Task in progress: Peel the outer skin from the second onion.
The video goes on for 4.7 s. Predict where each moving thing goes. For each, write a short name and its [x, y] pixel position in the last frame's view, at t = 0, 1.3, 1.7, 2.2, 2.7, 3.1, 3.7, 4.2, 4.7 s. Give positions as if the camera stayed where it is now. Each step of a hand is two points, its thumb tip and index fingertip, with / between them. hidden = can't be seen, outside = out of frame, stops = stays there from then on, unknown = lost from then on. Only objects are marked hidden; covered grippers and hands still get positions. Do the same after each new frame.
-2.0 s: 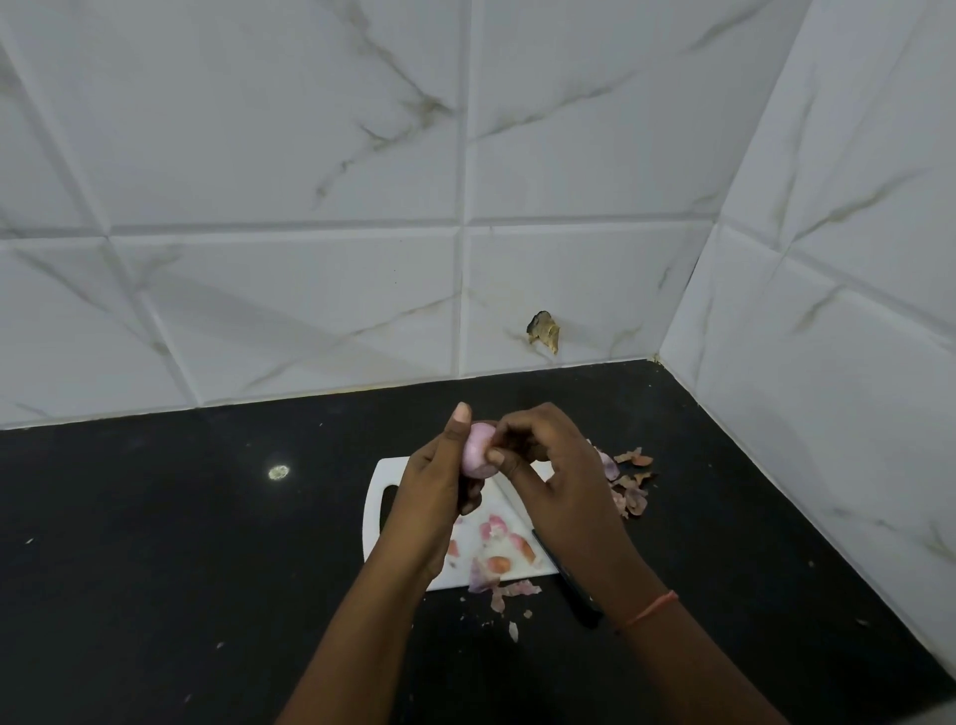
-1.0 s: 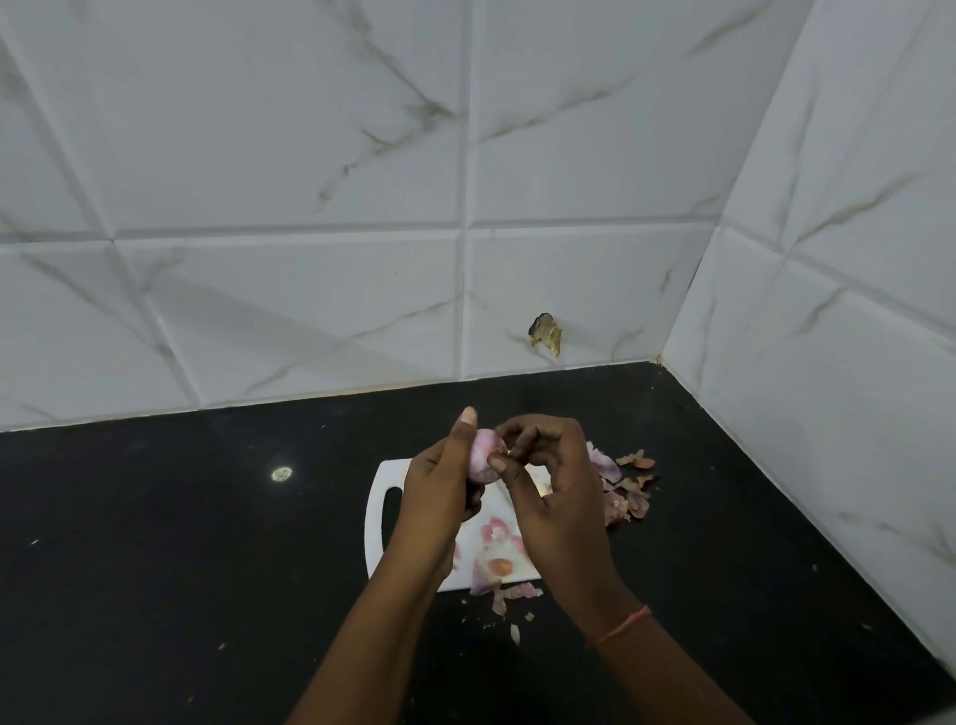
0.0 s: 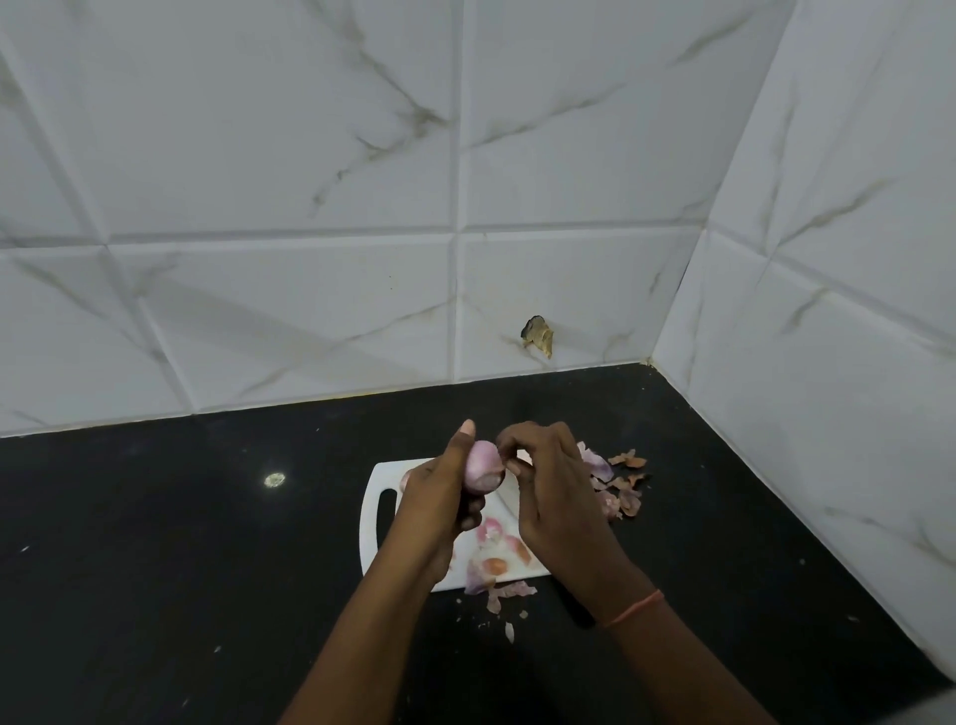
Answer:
small red onion: [482, 466] [486, 460] [479, 459] [483, 452] [489, 457] [486, 452] [486, 456] [471, 455] [471, 444]
pale purple onion peel: hidden hidden hidden hidden hidden [510, 441] [516, 435] [598, 445] [614, 472]
left hand: [469, 423]/[490, 462] [470, 444]/[502, 427] [469, 448]/[487, 413] [507, 450]/[481, 409] [483, 435]/[509, 439] [507, 474]/[495, 426] [503, 483]/[493, 436] [471, 473]/[489, 425] [452, 431]/[501, 442]
right hand: [519, 469]/[501, 443] [519, 449]/[548, 402] [515, 451]/[550, 402] [508, 441]/[551, 402] [512, 446]/[555, 413] [528, 436]/[564, 418] [525, 450]/[539, 429] [607, 453]/[600, 427] [580, 445]/[574, 456]

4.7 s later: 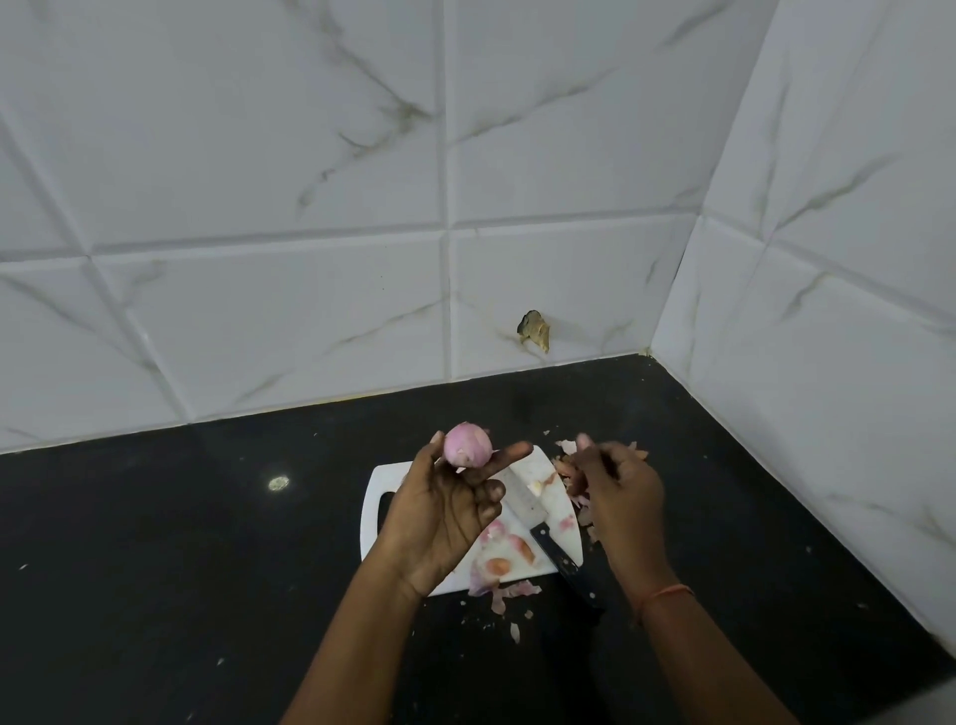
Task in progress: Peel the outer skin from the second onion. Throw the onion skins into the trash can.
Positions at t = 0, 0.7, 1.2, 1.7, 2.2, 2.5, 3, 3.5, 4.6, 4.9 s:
small red onion: [468, 445] [480, 457] [487, 456] [506, 463] [513, 472] [438, 488] [440, 532] [438, 532] [421, 539] [420, 538]
black-handled kitchen knife: [541, 531] [541, 531] [541, 531] [541, 531] [541, 531] [541, 531] [541, 531] [552, 526] [573, 582] [567, 567]
pale purple onion peel: [614, 466] [638, 504] stops
left hand: [448, 433]/[499, 443] [459, 438]/[526, 448] [464, 428]/[522, 453] [496, 445]/[540, 452] [492, 439]/[549, 460] [456, 487]/[444, 467] [460, 540]/[440, 514] [452, 531]/[438, 517] [405, 528]/[417, 538] [405, 530]/[418, 538]
right hand: [580, 442]/[574, 454] [507, 470]/[492, 447] [517, 454]/[529, 459] [515, 442]/[520, 423] [546, 452]/[529, 449] [599, 498]/[577, 499] [590, 525]/[568, 535] [556, 566]/[548, 518] [582, 612]/[593, 615] [569, 588]/[577, 583]

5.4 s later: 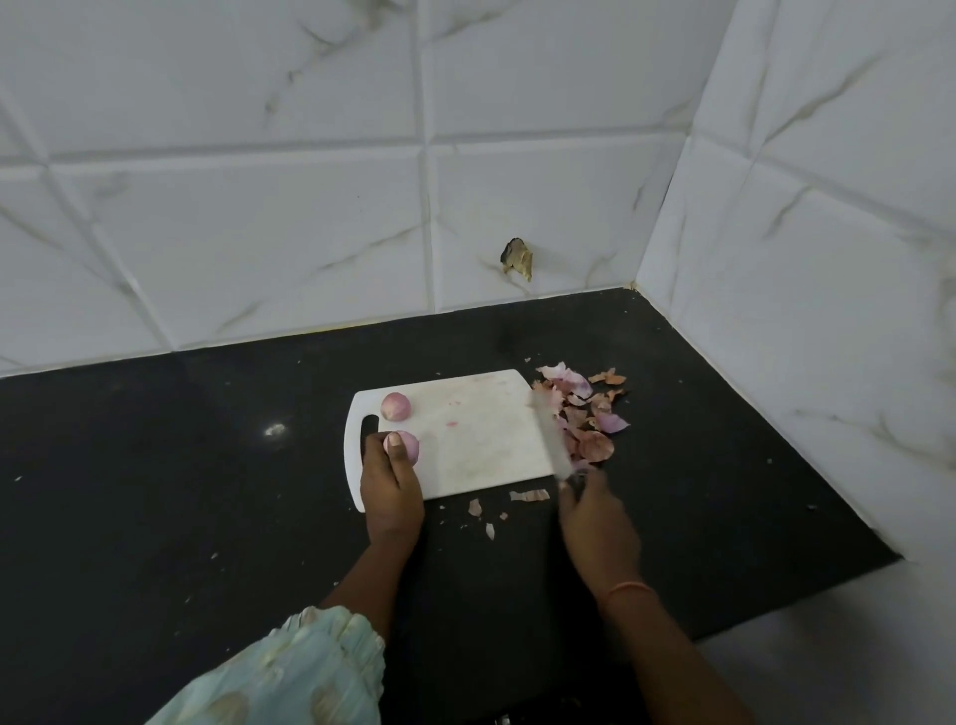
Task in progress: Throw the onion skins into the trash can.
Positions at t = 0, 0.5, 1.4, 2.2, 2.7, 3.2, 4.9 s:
black-handled kitchen knife: [557, 445] [467, 450] [464, 417] [470, 424] stops
bunch of onion skins: [592, 438] [592, 438] [592, 438] [592, 438] [592, 438] [592, 438] [850, 644]
left hand: [388, 438]/[401, 443] [390, 437]/[404, 448] [428, 439]/[400, 424] [426, 445]/[398, 420] [426, 445]/[402, 428] [429, 442]/[400, 421] [847, 662]/[850, 653]
right hand: [565, 480]/[574, 479] [478, 471]/[489, 478] [457, 448]/[467, 423] [577, 504]/[570, 488] [452, 564]/[445, 516] [596, 505]/[617, 463] [853, 658]/[861, 636]

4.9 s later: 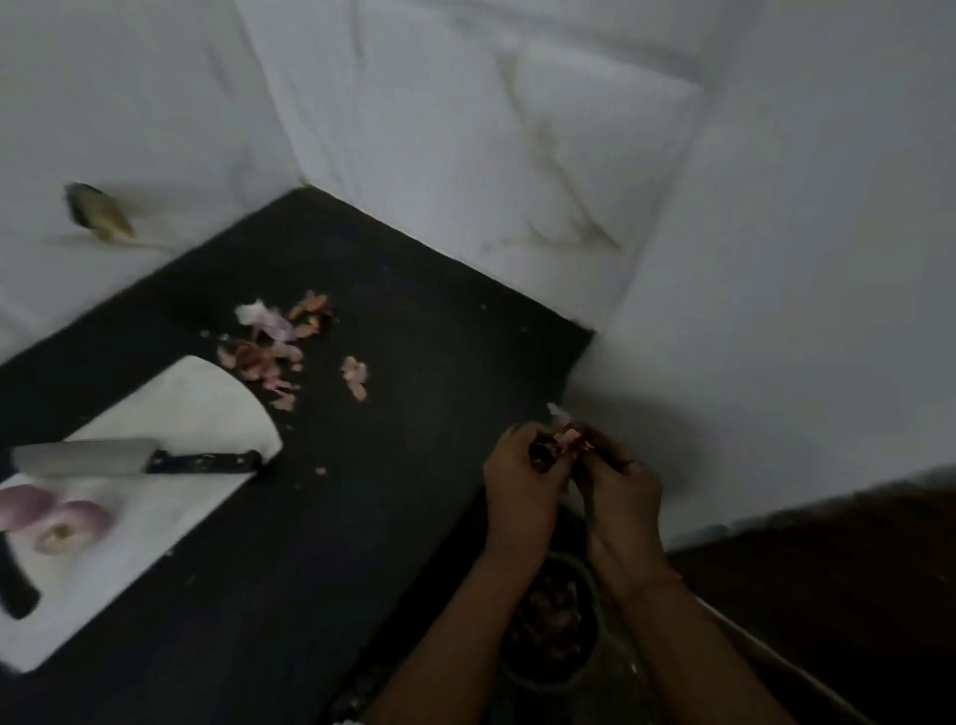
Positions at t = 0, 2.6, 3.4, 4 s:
bunch of onion skins: [563, 438] [569, 608] hidden hidden
left hand: [567, 453]/[565, 446] [562, 578]/[549, 591] [335, 343]/[319, 315] [259, 358]/[268, 337]
right hand: [570, 446]/[569, 425] [594, 594]/[598, 590] [362, 370]/[398, 334] [266, 337]/[243, 320]

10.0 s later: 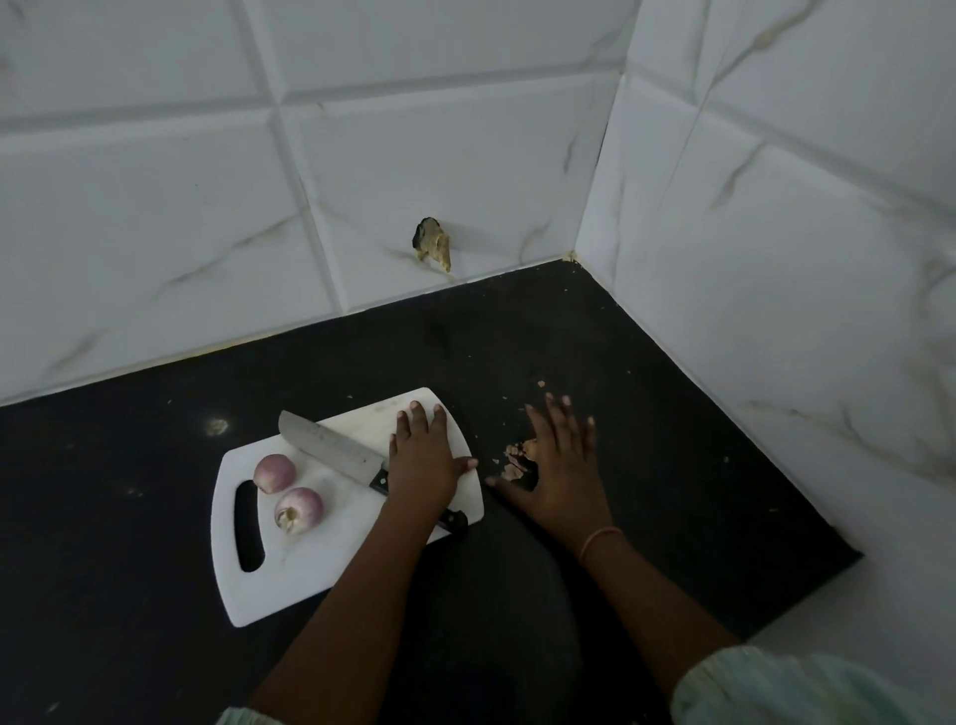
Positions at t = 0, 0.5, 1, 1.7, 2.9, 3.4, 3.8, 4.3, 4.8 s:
small onion skin scraps: [518, 460] [517, 455] [518, 455] [525, 486] outside hidden hidden hidden hidden
left hand: [472, 454]/[432, 398] [507, 463]/[484, 414] [510, 479]/[483, 428] [527, 491]/[498, 442] outside unknown
right hand: [489, 474]/[531, 403] [525, 446]/[527, 401] [532, 448]/[526, 404] [514, 486]/[504, 440] unknown

